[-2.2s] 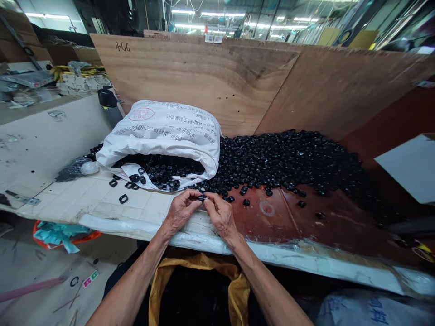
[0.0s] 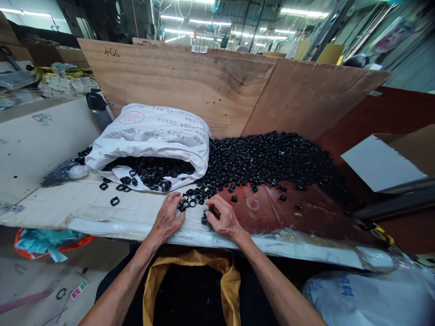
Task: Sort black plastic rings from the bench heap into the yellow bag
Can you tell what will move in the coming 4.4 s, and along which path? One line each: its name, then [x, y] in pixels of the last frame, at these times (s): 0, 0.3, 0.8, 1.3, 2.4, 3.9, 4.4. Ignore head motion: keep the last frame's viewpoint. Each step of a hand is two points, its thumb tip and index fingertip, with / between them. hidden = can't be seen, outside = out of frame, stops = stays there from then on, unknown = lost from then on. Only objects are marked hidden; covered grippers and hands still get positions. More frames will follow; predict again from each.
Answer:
black plastic ring: [182, 207] [183, 209] [179, 208] [184, 204] [185, 206] [179, 266] hidden
black plastic ring: [205, 220] [205, 220] [205, 220] [205, 220] [205, 220] [205, 220] [195, 214]
left hand: [180, 211]/[185, 200] [182, 211]/[184, 199] [179, 210]/[182, 204] [182, 208]/[184, 202] [184, 209]/[185, 204] [177, 269]/[181, 264] [189, 209]/[191, 207]
right hand: [210, 211]/[206, 206] [207, 222]/[201, 215] [202, 214]/[199, 211] [190, 206]/[185, 199] [189, 202]/[188, 213] [185, 255]/[185, 256] [194, 217]/[190, 215]

